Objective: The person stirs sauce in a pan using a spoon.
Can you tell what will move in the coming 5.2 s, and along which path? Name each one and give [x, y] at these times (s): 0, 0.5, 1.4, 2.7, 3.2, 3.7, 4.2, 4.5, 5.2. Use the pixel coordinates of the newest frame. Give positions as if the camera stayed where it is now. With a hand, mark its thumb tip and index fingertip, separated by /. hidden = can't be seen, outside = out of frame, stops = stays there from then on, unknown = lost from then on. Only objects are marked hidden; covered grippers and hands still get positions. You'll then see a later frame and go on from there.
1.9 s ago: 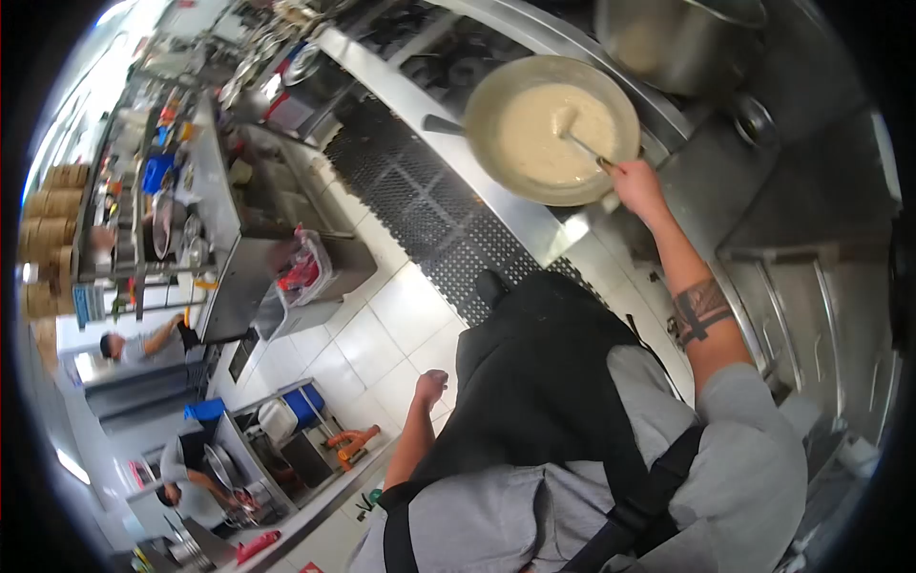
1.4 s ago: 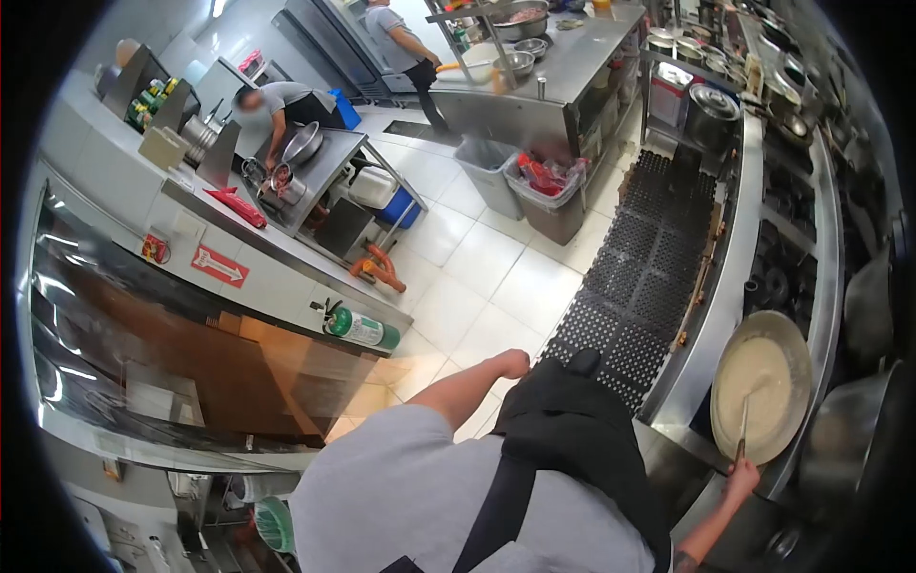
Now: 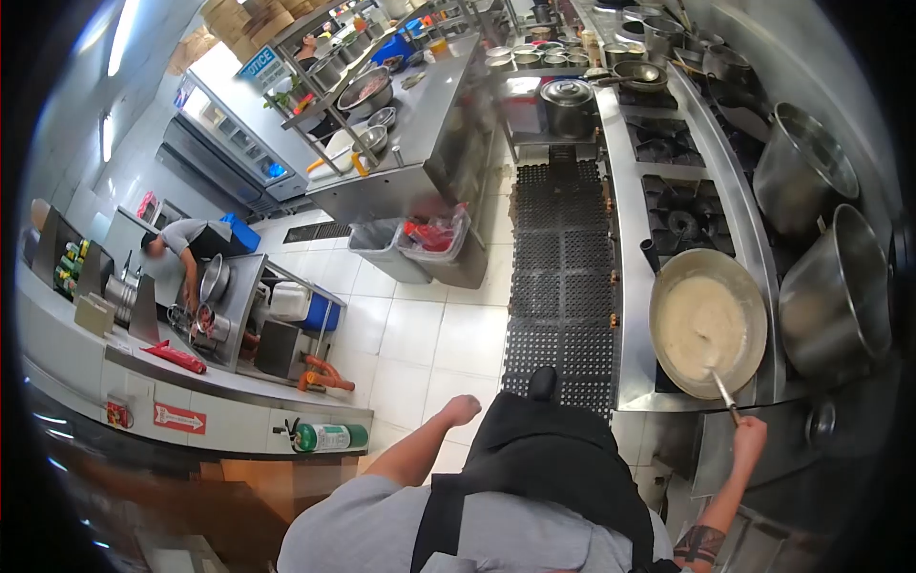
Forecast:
long metal spoon with wooden handle: [726, 394] [731, 380] [726, 366] [712, 361] [705, 365] [717, 388] [735, 388] [724, 367] [739, 371]
left hand: [480, 410]/[478, 409] [476, 412]/[469, 412] [473, 431]/[473, 432] [474, 416]/[473, 417] [466, 424]/[468, 422] [470, 414]/[473, 415] [475, 416]/[469, 418] [475, 420]/[469, 421] [479, 423]/[472, 425]
right hand: [742, 415]/[741, 418] [742, 407]/[741, 411] [729, 396]/[726, 404] [725, 385]/[725, 392] [725, 388]/[728, 396] [732, 395]/[743, 408] [757, 403]/[761, 409] [739, 392]/[744, 396] [745, 391]/[747, 391]

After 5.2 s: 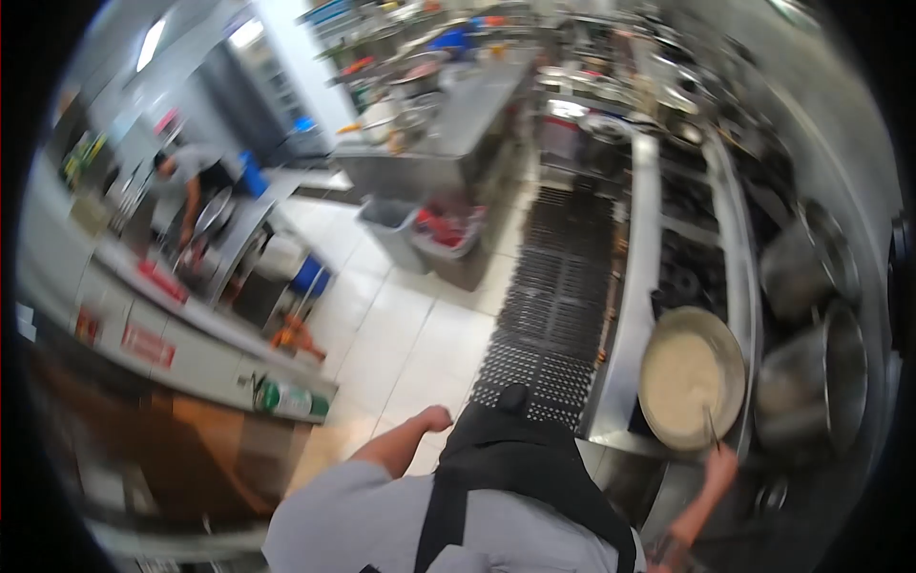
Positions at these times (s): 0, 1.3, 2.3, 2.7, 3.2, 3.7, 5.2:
long metal spoon with wooden handle: [711, 428] [706, 414] [682, 422] [686, 419] [693, 435] [705, 432] [702, 441]
left hand: [452, 423]/[445, 423] [459, 414]/[458, 412] [461, 417]/[460, 416] [461, 416]/[458, 416] [464, 412]/[463, 412] [460, 419]/[458, 419] [467, 412]/[465, 412]
right hand: [713, 448]/[714, 449] [700, 445]/[696, 445] [692, 451]/[690, 449] [695, 447]/[694, 446] [703, 461]/[702, 459] stops

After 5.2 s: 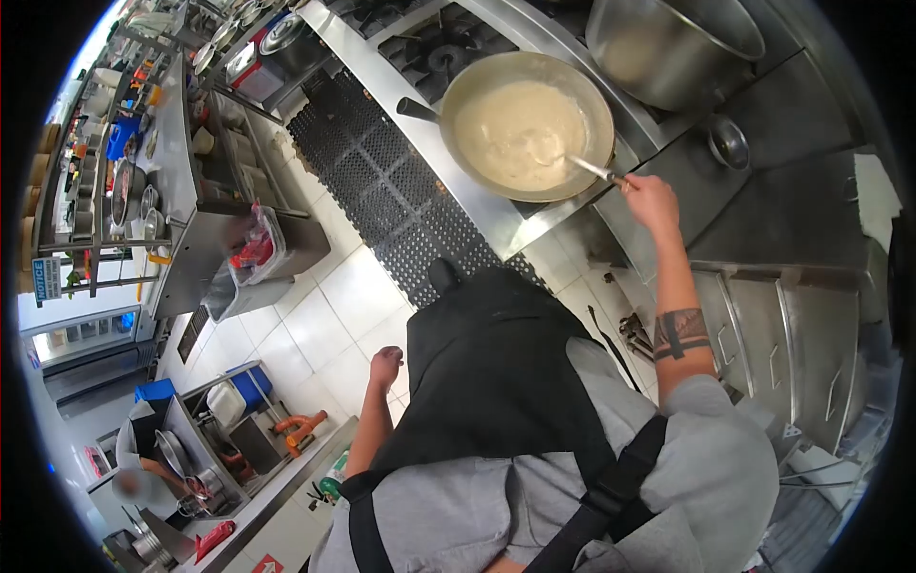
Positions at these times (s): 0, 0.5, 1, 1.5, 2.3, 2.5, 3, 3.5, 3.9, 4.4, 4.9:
long metal spoon with wooden handle: [593, 169] [584, 140] [561, 157] [557, 174] [576, 171] [561, 144] [552, 175] [587, 172] [592, 168] [588, 139] [562, 143]
right hand: [617, 185]/[612, 184] [615, 172]/[615, 169] [597, 180]/[596, 176] [594, 184]/[593, 184] [606, 179]/[605, 180] [599, 171]/[598, 172] [592, 179]/[596, 176] [622, 177]/[625, 177] [623, 176]/[619, 177] [616, 166]/[613, 165] [598, 161]/[597, 161]

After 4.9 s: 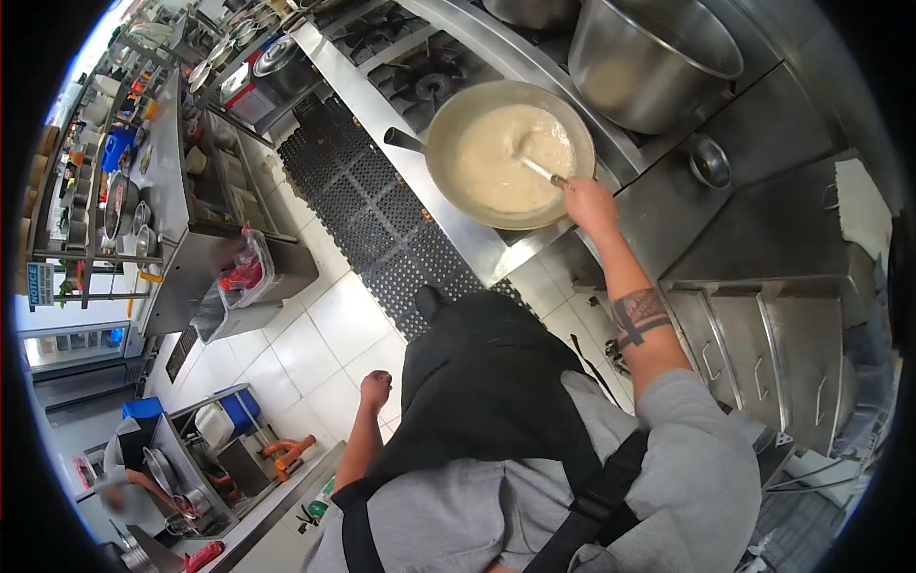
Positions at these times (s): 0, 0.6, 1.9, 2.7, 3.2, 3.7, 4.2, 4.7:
long metal spoon with wooden handle: [542, 172] [569, 196] [577, 181] [578, 192] [565, 172] [540, 174] [530, 195] [556, 203]
right hand: [578, 189]/[576, 188] [606, 204]/[602, 204] [602, 196]/[601, 198] [601, 205]/[601, 210] [593, 196]/[590, 194] [573, 196]/[573, 190] [576, 207]/[572, 205] [595, 211]/[591, 211]

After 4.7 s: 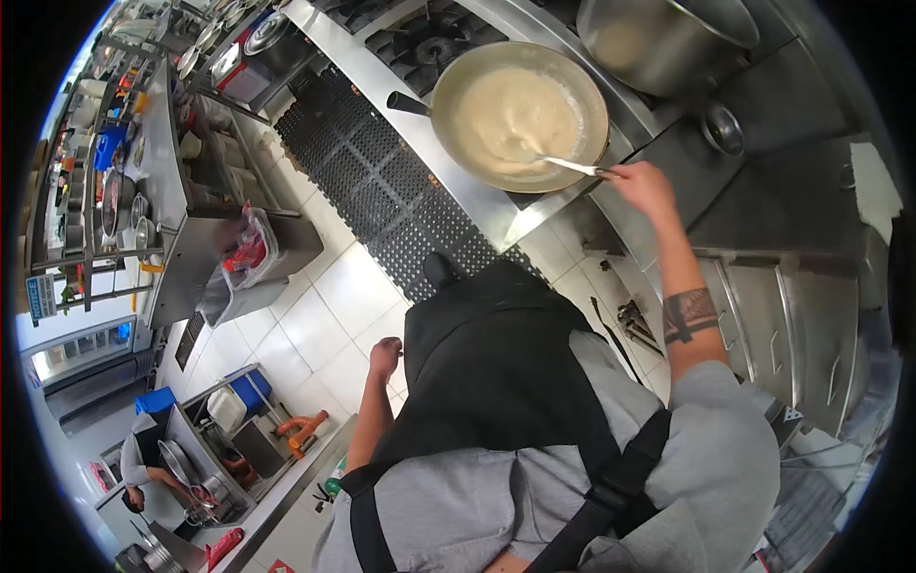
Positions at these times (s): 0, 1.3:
long metal spoon with wooden handle: [572, 165] [588, 141]

